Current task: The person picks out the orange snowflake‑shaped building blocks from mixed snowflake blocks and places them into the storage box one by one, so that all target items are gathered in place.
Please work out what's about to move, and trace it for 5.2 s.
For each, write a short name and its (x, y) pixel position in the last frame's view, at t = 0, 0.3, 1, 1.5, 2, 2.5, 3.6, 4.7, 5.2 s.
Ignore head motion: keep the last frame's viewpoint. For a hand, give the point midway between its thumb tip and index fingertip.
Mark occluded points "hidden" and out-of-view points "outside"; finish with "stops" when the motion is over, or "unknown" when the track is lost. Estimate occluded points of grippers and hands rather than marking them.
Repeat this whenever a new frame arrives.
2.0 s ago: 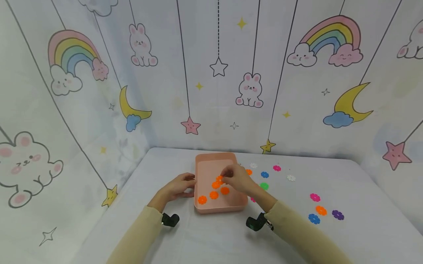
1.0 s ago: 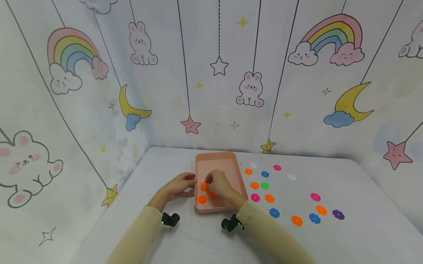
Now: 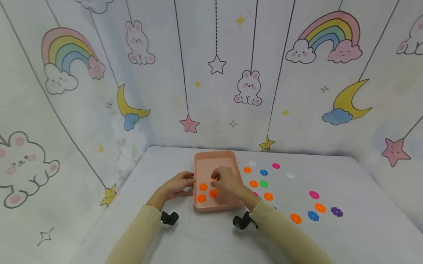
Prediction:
orange snowflake block: (320, 208) (320, 208) (320, 208) (320, 208) (321, 207) (320, 207) (271, 182) (234, 178) (225, 177)
right hand: (213, 182) (227, 184) (288, 187) (323, 200) (324, 208) (324, 207) (273, 181) (236, 177) (226, 176)

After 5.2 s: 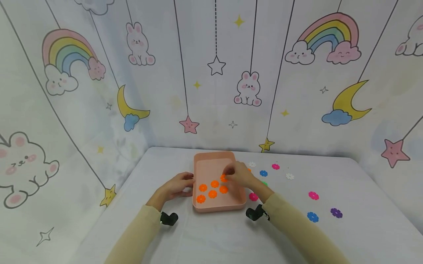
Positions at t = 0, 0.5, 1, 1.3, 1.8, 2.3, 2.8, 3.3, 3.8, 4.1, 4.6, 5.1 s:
orange snowflake block: (296, 219) (296, 219) (296, 219) (296, 219) (296, 219) (296, 219) (295, 219) (296, 219) (295, 216) (286, 205) (262, 192) (241, 190)
right hand: (225, 176) (225, 179) (225, 179) (226, 176) (257, 180) (287, 202) (297, 216) (299, 218) (296, 214) (288, 203) (264, 191) (244, 189)

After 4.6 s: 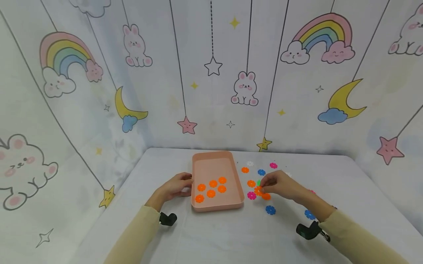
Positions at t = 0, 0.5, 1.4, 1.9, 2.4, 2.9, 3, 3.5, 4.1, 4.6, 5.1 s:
orange snowflake block: (259, 191) (239, 189) (220, 196) stops
orange snowflake block: (266, 197) (266, 197) (266, 197) (266, 197) (266, 197) (266, 197) (266, 197) (265, 196) (264, 196) (260, 188) (230, 175)
right hand: (261, 190) (242, 188) (221, 194) (222, 195) (233, 187) (265, 188) (268, 190) (268, 196) (268, 197) (262, 187) (233, 175)

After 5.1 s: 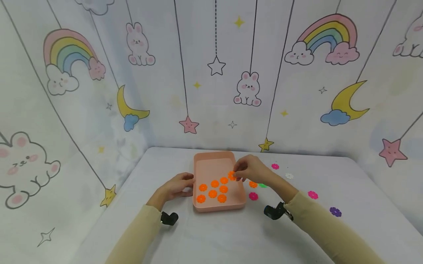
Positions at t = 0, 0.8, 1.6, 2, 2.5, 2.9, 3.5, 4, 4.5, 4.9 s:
orange snowflake block: (233, 176) (207, 176) (207, 179) stops
orange snowflake block: (253, 184) (253, 184) (253, 184) (253, 184) (253, 184) (253, 184) (253, 184) (252, 183) (249, 177) (235, 169)
right hand: (235, 176) (209, 174) (212, 173) (230, 168) (250, 174) (255, 181) (255, 184) (254, 183) (250, 175) (237, 168)

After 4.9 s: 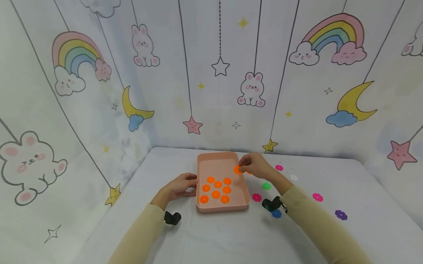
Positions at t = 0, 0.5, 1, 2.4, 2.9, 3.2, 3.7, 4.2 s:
orange snowflake block: (238, 170) (221, 171) (219, 175) stops
orange snowflake block: (251, 172) (251, 172) (251, 172) (251, 172) (249, 172) (250, 171) (251, 170) (234, 164)
right hand: (240, 169) (224, 170) (223, 174) (253, 167) (252, 172) (253, 172) (254, 168) (236, 163)

